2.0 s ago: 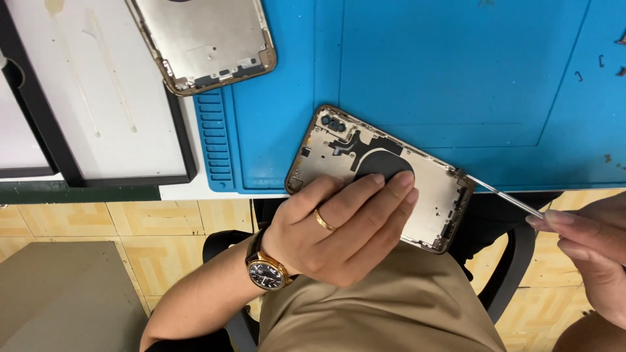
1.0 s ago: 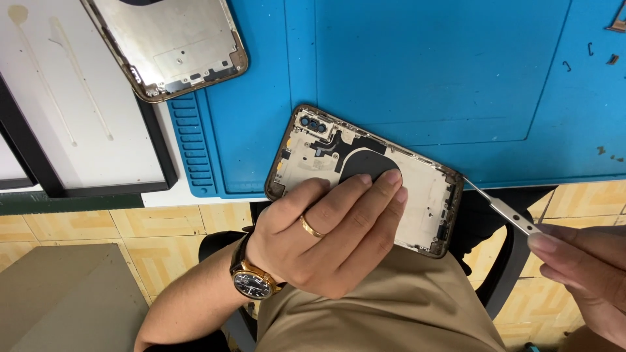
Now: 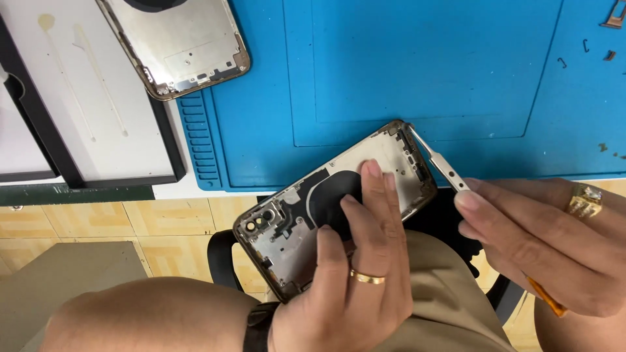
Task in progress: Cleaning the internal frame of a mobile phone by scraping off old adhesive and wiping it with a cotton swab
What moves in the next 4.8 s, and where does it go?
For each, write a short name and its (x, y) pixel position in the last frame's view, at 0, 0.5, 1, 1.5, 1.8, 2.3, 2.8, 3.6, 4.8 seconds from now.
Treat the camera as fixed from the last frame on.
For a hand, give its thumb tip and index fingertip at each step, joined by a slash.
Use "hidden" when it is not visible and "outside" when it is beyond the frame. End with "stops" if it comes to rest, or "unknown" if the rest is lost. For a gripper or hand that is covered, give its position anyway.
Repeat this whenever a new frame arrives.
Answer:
gold phone back housing: (335, 209) (342, 219) (341, 220) (346, 222) (348, 222) (347, 220) (347, 221) (349, 219) (347, 181)
metal tweezers with orange-taped end: (463, 190) (454, 184) (453, 184) (457, 199) (473, 220) (538, 231) (460, 195) (461, 206) (605, 240)
small dirty cotton wad: (406, 126) (402, 128) (401, 130) (411, 142) (428, 166) (466, 164) (404, 131) (417, 144) (548, 204)
left hand: (391, 211)/(380, 172) (398, 215)/(386, 174) (383, 210)/(377, 178) (397, 219)/(382, 180) (394, 213)/(384, 179) (394, 210)/(384, 178) (389, 215)/(391, 175) (397, 213)/(389, 179) (372, 216)/(391, 172)
right hand: (473, 226)/(462, 205) (466, 224)/(459, 191) (470, 220)/(455, 191) (469, 234)/(460, 202) (488, 263)/(474, 220) (557, 314)/(546, 240) (474, 220)/(453, 204) (480, 228)/(456, 209) (611, 243)/(617, 263)

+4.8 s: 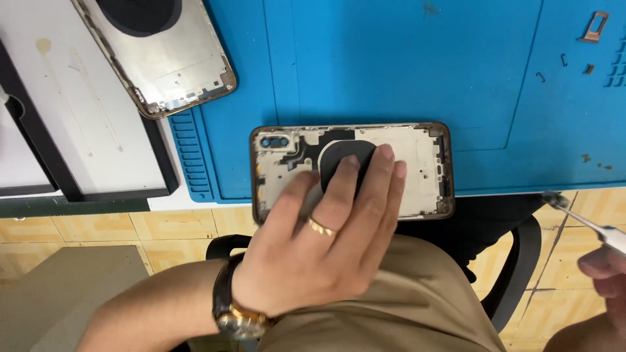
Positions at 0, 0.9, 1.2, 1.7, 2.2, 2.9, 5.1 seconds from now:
gold phone back housing: (352, 174) (358, 156) (358, 156) (358, 156) (358, 156) (358, 156) (352, 153)
metal tweezers with orange-taped end: (611, 236) (474, 224) (393, 168) (497, 202) (453, 245) hidden hidden
small dirty cotton wad: (554, 199) (394, 150) (328, 109) (424, 153) (375, 203) hidden hidden
left hand: (378, 206)/(396, 163) (302, 248)/(291, 221) (303, 202)/(299, 190) (274, 207)/(273, 186) (255, 197)/(255, 172) (252, 193)/(254, 168) (362, 215)/(346, 163)
right hand: (618, 239)/(625, 258) (486, 246)/(480, 202) (414, 186)/(405, 162) (545, 251)/(500, 208) (469, 240)/(446, 240) unknown

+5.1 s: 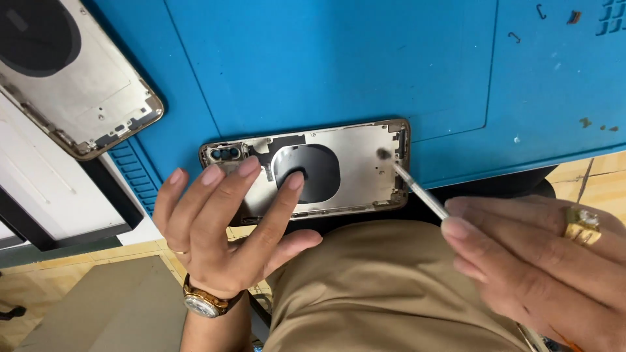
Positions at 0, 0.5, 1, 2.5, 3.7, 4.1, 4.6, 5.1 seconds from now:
gold phone back housing: (307, 172) (310, 172) (312, 172) (304, 183) (305, 182) (301, 183) (302, 183) (309, 179)
metal tweezers with orange-taped end: hidden hidden (462, 192) (458, 209) (452, 221) (449, 210) (446, 195) (450, 187)
small dirty cotton wad: hidden hidden (381, 151) (374, 177) (375, 191) (369, 179) (368, 165) (377, 148)
left hand: (322, 240)/(300, 186) (325, 228)/(303, 181) (325, 225)/(305, 179) (316, 226)/(297, 189) (313, 226)/(296, 187) (315, 228)/(296, 189) (319, 232)/(298, 189) (314, 230)/(298, 182)

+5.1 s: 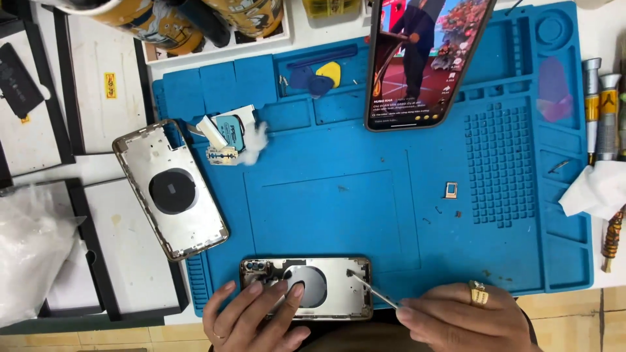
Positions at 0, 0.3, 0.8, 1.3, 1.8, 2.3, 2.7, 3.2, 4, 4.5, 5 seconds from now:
metal tweezers with orange-taped end: (395, 306) (396, 309) (399, 310) (427, 321) (427, 321) (419, 318) (413, 316) (421, 315) (416, 314) (410, 311) (409, 311)
small dirty cotton wad: (350, 273) (348, 277) (349, 278) (374, 286) (373, 290) (366, 287) (362, 284) (370, 283) (364, 282) (360, 279) (357, 278)
left hand: (305, 328)/(298, 289) (308, 331)/(299, 291) (302, 286)/(267, 220) (439, 159)/(441, 53) (422, 267)/(365, 176) (313, 328)/(288, 281) (347, 301)/(330, 229) (439, 204)/(419, 127) (342, 291)/(315, 262) (311, 339)/(301, 283) (319, 347)/(306, 284)
right hand: (405, 340)/(401, 314) (403, 328)/(404, 313) (414, 319)/(409, 314) (432, 337)/(431, 330) (436, 339)/(432, 331) (426, 331)/(425, 327) (426, 328)/(421, 323) (433, 332)/(427, 324) (425, 328)/(421, 321) (419, 324)/(419, 318) (417, 323)/(416, 314)

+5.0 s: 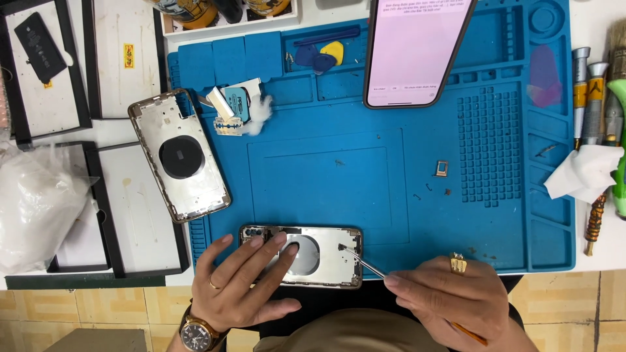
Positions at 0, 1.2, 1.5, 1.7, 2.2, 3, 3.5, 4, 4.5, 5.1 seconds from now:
small dirty cotton wad: (341, 247) (342, 246) (342, 246) (343, 243) (346, 240) (352, 239) (349, 239) stops
left hand: (302, 309)/(294, 253) (303, 313)/(295, 260) (305, 318)/(306, 261) (309, 317)/(312, 260) (306, 316)/(304, 258) (378, 155)/(380, 54) (399, 145)/(404, 44) (405, 140)/(411, 44) (389, 139)/(393, 45) (391, 139)/(397, 44)
right hand: (394, 290)/(393, 280) (387, 299)/(389, 280) (388, 301)/(390, 279) (390, 305)/(391, 281) (396, 305)/(393, 276) (400, 287)/(400, 281) (398, 288)/(394, 278) (395, 290)/(395, 279) stops

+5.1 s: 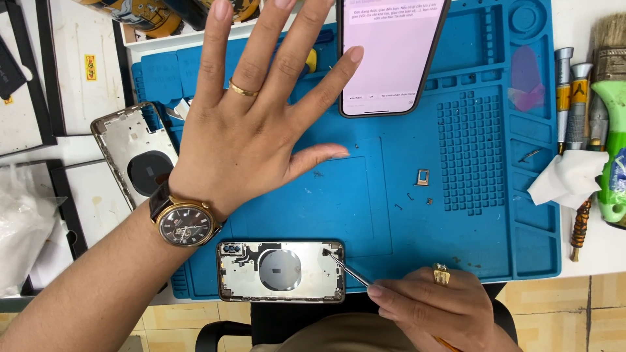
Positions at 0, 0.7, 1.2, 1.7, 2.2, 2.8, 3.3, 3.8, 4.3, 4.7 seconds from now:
metal tweezers with orange-taped end: (371, 286) (372, 285) (373, 285) (373, 285) (385, 286) outside outside outside (563, 259) (532, 190)
small dirty cotton wad: (326, 252) (328, 252) (328, 252) (329, 252) (331, 254) outside hidden hidden hidden hidden
left hand: (365, 151)/(364, 50) (356, 160)/(372, 76) (356, 149)/(354, 46) (358, 160)/(331, 30) outside/(183, 351) outside (175, 312)/(157, 288) (190, 292)/(192, 292) (249, 291)/(240, 261) (297, 278)/(267, 278)
right hand: (376, 307)/(371, 291) (375, 304)/(374, 293) (375, 303)/(374, 292) (379, 304)/(376, 292) (398, 300)/(397, 292) outside outside outside (535, 252)/(546, 235) (479, 263)/(515, 194)

